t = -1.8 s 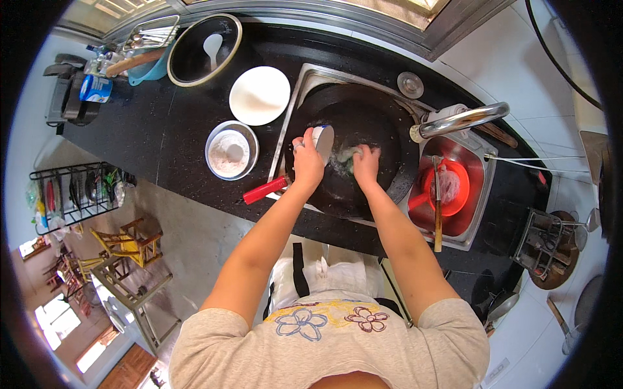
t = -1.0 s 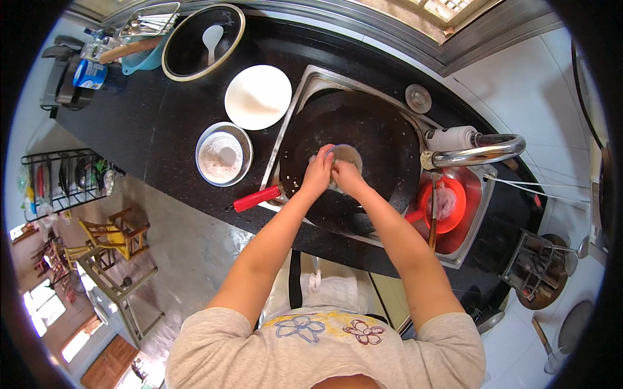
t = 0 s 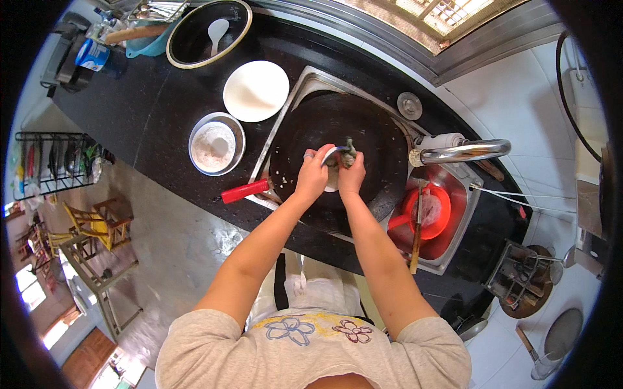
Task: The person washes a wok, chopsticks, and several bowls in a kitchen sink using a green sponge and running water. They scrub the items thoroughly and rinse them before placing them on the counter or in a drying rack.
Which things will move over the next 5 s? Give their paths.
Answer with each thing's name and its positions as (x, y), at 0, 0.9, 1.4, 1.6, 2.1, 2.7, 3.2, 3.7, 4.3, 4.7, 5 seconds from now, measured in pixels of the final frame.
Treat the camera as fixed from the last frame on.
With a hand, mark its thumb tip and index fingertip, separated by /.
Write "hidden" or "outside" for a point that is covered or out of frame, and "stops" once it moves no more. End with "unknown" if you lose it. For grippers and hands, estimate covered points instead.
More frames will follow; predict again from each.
small white bowl with blue flowers: (335, 168) (339, 172) (343, 161) (350, 150) (349, 169) (346, 160) (325, 144) (339, 164) (344, 156) (339, 170) (341, 168)
green sponge cloth: (348, 154) (339, 152) (355, 157) (352, 163) (349, 147) (358, 158) (347, 159) (343, 144) (344, 179) (345, 151) (332, 162)
left hand: (323, 166)/(330, 145) (329, 158)/(331, 150) (331, 160)/(333, 144) (335, 159)/(336, 140) (337, 158)/(340, 148) (329, 166)/(327, 148) (319, 158)/(315, 137) (332, 155)/(324, 147) (329, 150)/(332, 142) (329, 151)/(330, 150) (321, 153)/(327, 149)
right hand: (338, 158)/(349, 153) (348, 154)/(353, 147) (348, 153)/(358, 159) (348, 154)/(346, 155) (352, 151)/(360, 141) (344, 156)/(349, 165) (346, 177)/(353, 155) (341, 156)/(352, 143) (333, 168)/(332, 163) (341, 162)/(341, 150) (330, 161)/(328, 155)

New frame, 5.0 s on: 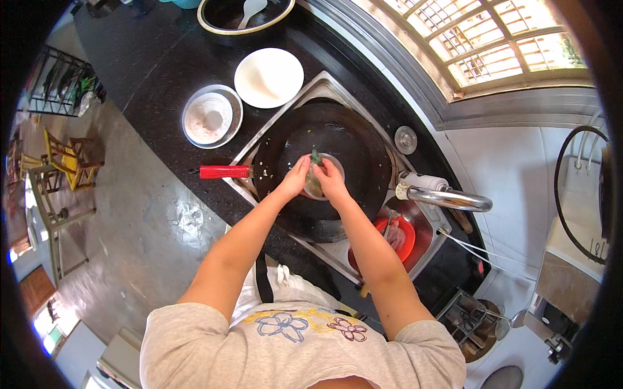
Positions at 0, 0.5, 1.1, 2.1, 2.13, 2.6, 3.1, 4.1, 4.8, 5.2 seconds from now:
small white bowl with blue flowers: (322, 177) (326, 163) (327, 158) (326, 179) (325, 178) (310, 166) (319, 172) (324, 187) (318, 185) (326, 165)
green sponge cloth: (315, 169) (319, 186) (345, 180) (346, 183) (346, 182) (346, 166) (339, 162) (346, 179) (330, 169) (342, 175)
left hand: (308, 157)/(314, 155) (313, 164)/(318, 149) (328, 170)/(327, 160) (315, 164)/(326, 171) (318, 168)/(325, 173) (305, 156)/(312, 155) (323, 172)/(329, 170) (322, 169)/(329, 190) (312, 183)/(317, 159) (303, 174)/(331, 157)
right hand: (314, 167)/(314, 161) (319, 185)/(323, 178) (339, 183)/(350, 175) (352, 158)/(340, 167) (353, 158)/(341, 167) (333, 179)/(336, 164) (340, 168)/(351, 161) (358, 176)/(349, 177) (328, 185)/(343, 169) (348, 183)/(351, 166)

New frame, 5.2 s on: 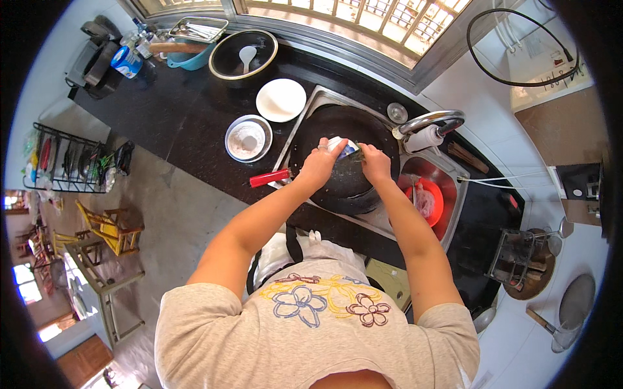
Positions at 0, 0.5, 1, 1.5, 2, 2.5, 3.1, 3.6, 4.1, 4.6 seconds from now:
small white bowl with blue flowers: (342, 148) (274, 133) (215, 139) (210, 131) stops
green sponge cloth: (357, 155) (314, 148) (270, 152) (282, 152) (348, 178) (350, 165) (337, 166) (338, 172) (338, 178) (336, 186)
small white bowl with blue flowers: (245, 140) (245, 140) (251, 141) (261, 141) (325, 155) (337, 164) (343, 173) (343, 168) (345, 176) (346, 166)
left hand: (327, 160)/(343, 140) (259, 145)/(248, 129) (210, 150)/(205, 148) (219, 145)/(210, 141) (315, 161)/(314, 143) (330, 163)/(325, 151) (332, 160)/(334, 162) (338, 159)/(337, 154) (334, 159)/(337, 164) (333, 166)/(338, 155)
right hand: (364, 159)/(361, 145) (313, 134)/(311, 137) (269, 134)/(274, 128) (281, 136)/(286, 137) (349, 162)/(356, 164) (349, 168)/(358, 166) (338, 165)/(337, 160) (338, 180)/(342, 181) (337, 169)/(335, 169) (340, 180)/(344, 183)

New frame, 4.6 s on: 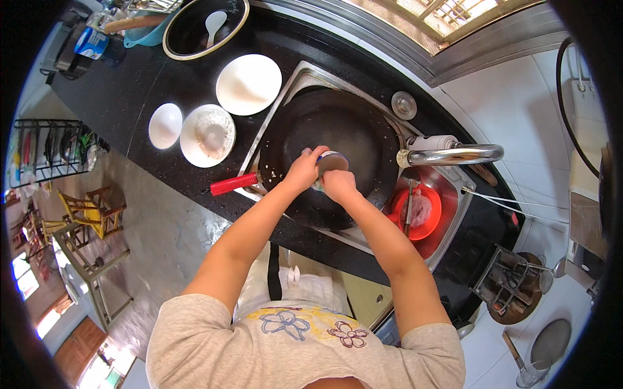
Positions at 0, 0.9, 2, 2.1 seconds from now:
green sponge cloth: (319, 184) (324, 161) (337, 160) (339, 161)
small white bowl with blue flowers: (332, 166) (334, 183) (338, 146) (338, 145)
left hand: (317, 163)/(324, 150) (323, 181)/(328, 165) (323, 152)/(327, 131) (323, 152)/(326, 131)
right hand: (324, 177)/(329, 180) (324, 164)/(320, 147) (331, 150)/(329, 146) (333, 150)/(333, 146)

